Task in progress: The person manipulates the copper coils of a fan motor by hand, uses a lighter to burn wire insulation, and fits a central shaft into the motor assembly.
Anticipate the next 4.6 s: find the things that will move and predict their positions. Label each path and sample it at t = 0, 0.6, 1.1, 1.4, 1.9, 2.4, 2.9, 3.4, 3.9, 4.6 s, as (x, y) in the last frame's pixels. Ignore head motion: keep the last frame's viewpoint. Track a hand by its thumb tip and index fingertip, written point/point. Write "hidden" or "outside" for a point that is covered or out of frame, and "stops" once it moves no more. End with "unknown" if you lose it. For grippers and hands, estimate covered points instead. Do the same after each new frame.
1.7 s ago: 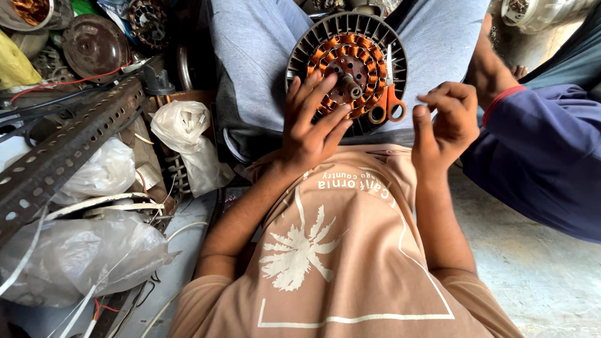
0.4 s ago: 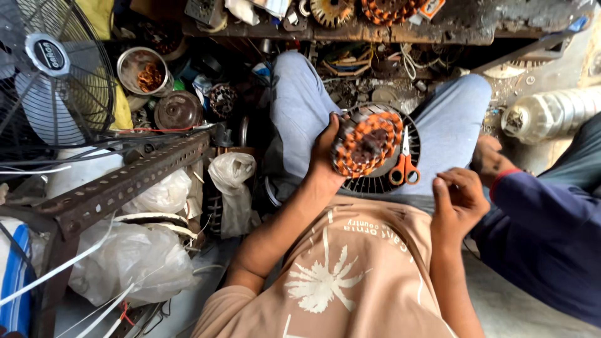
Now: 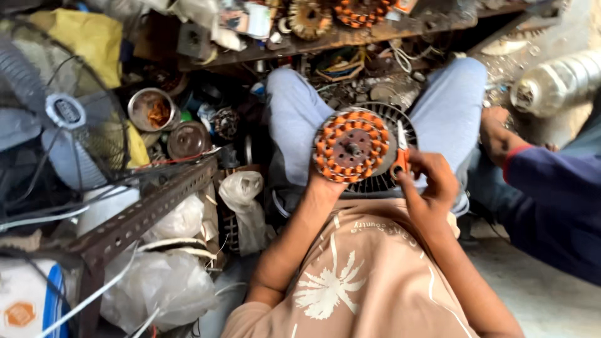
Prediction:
copper-wound fan stator with shaft: (362, 8) (362, 8) (362, 8) (362, 8) (362, 8) (362, 8) (362, 8) (362, 8) (348, 26) (350, 26)
left hand: (328, 136)/(343, 128) (329, 138)/(345, 132) (324, 126)/(339, 127) (322, 124)/(335, 126) (370, 143)/(365, 132) (314, 138)/(314, 126) (310, 112)/(315, 105) (324, 28)/(314, 15) outside outside
right hand: (398, 171)/(411, 152) (364, 183)/(365, 166) (385, 145)/(396, 138) (402, 138)/(404, 132) (415, 155)/(416, 150) (379, 159)/(381, 156) (388, 62)/(392, 42) (383, 13)/outside outside outside

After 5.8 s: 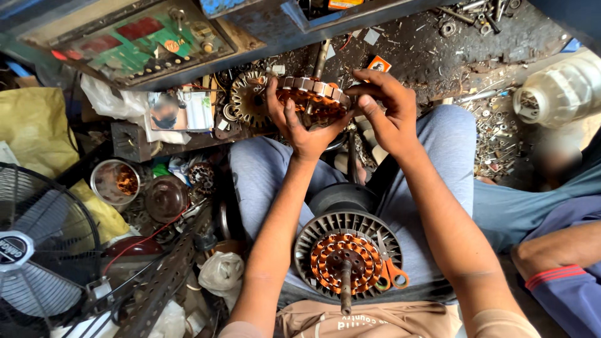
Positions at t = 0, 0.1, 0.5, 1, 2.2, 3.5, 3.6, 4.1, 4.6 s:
copper-wound fan stator with shaft: (314, 98) (315, 99) (329, 118) (333, 124) (335, 136) (337, 79) (337, 78) (334, 79) (325, 72)
orange matchbox: (378, 66) (378, 66) (378, 66) (378, 66) (378, 66) (378, 66) (378, 66) (414, 50) (420, 50)
left hand: (351, 109)/(289, 100) (351, 111)/(291, 101) (359, 133)/(324, 133) (356, 132)/(328, 138) (372, 164)/(306, 117) (369, 100)/(303, 50) (373, 105)/(303, 52) (362, 103)/(298, 58) (363, 103)/(283, 54)
right hand: (361, 99)/(358, 75) (361, 99)/(358, 77) (369, 99)/(366, 88) (360, 89)/(366, 86) (384, 100)/(389, 84) (411, 64)/(419, 56) (400, 72)/(407, 59) (399, 74)/(422, 48) (409, 76)/(437, 54)

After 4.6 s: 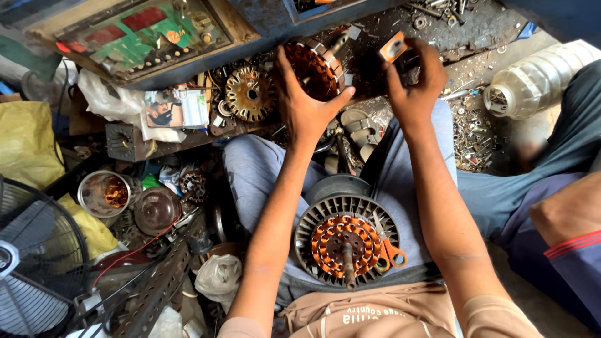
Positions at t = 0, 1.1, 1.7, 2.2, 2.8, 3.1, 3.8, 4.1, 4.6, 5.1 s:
copper-wound fan stator with shaft: (347, 247) (347, 247) (347, 247) (347, 247) (347, 247) (347, 247) (350, 230) (348, 230) (351, 242) (349, 239)
orange matchbox: (393, 47) (386, 61) (372, 55) (372, 55) (372, 55) (372, 55) hidden hidden hidden hidden
left hand: (350, 91)/(277, 50) (358, 101)/(283, 60) (322, 122)/(295, 96) (305, 174)/(311, 156) (312, 196)/(304, 183) (308, 230)/(301, 222) (360, 263)/(353, 252) (361, 262)/(360, 257) (358, 256)/(356, 234) (358, 256)/(355, 236)
right hand: (388, 64)/(409, 41) (383, 81)/(410, 57) (394, 87)/(406, 74) (374, 124)/(374, 118) (377, 138)/(375, 139) (426, 182)/(417, 175) (374, 260)/(376, 259) (391, 250)/(394, 247) (428, 239)/(431, 234) (371, 219)/(369, 212)

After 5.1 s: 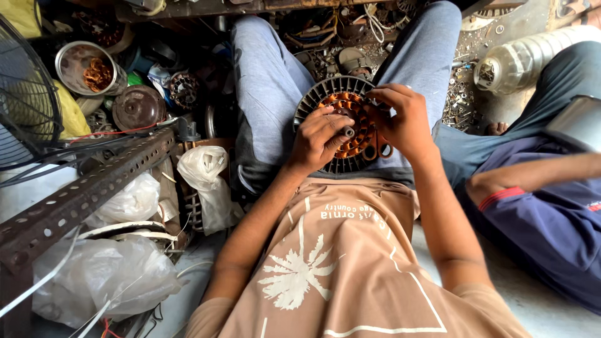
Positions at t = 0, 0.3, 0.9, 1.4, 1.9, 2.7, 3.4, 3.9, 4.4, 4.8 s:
copper-wound fan stator with shaft: (344, 124) (344, 123) (343, 110) (339, 102) (344, 107) (334, 106) (334, 106) (334, 103) (337, 104) (340, 107)
right hand: (369, 107)/(370, 95) (362, 104)/(359, 93) (365, 95)/(361, 81) (381, 84)/(371, 70) (377, 93)/(377, 83) (340, 85)/(338, 76) (346, 92)/(344, 81) (337, 83)/(344, 78) (351, 81)/(353, 76) (364, 88)/(362, 76)

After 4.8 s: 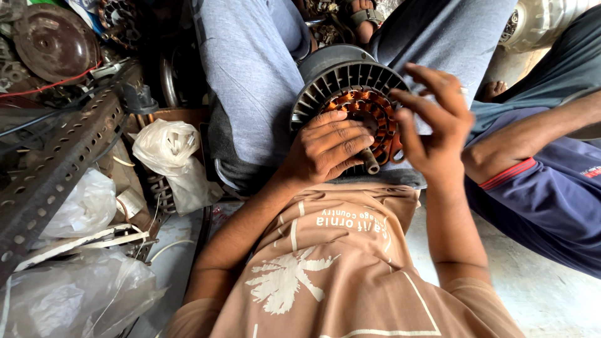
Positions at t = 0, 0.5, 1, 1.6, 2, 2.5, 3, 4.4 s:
copper-wound fan stator with shaft: (358, 127) (359, 124) (363, 130) (313, 195) (352, 183) (385, 129) (378, 140) (363, 138)
left hand: (367, 163)/(371, 138) (366, 158)/(371, 136) (362, 157)/(369, 140) (300, 151)/(302, 148) (314, 144)/(332, 145) (378, 151)/(386, 135) (329, 156)/(331, 127) (340, 161)/(338, 148)
right hand: (395, 109)/(394, 91) (456, 116)/(452, 102) (456, 110)/(443, 98) (466, 112)/(446, 106) (473, 111)/(451, 103) (477, 110)/(453, 102) (482, 112)/(460, 100) (434, 156)/(444, 140)

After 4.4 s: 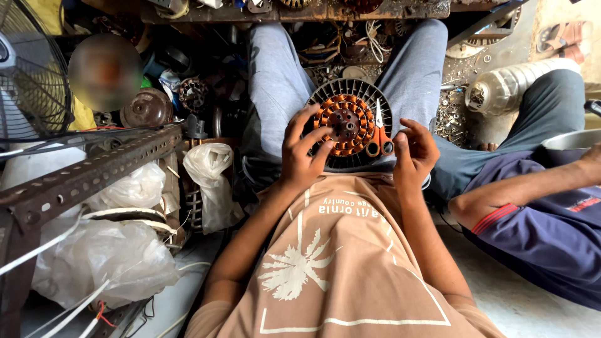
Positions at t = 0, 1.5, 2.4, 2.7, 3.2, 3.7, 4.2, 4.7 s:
copper-wound fan stator with shaft: (345, 125) (337, 106) (378, 67) outside outside stops
black ribbed plastic spool: (348, 123) (339, 108) (341, 117) (340, 122) (335, 126) (335, 123) (339, 125) (342, 122)
left hand: (331, 143)/(328, 134) (294, 104)/(283, 74) (300, 116)/(299, 96) (301, 115)/(299, 100) (299, 116)/(299, 105) (301, 115)/(301, 104) (303, 120)/(304, 108) (306, 120)/(305, 106)
right hand: (399, 134)/(403, 122) (372, 135)/(384, 109) (402, 47)/(406, 41) outside outside (405, 0)/outside outside outside

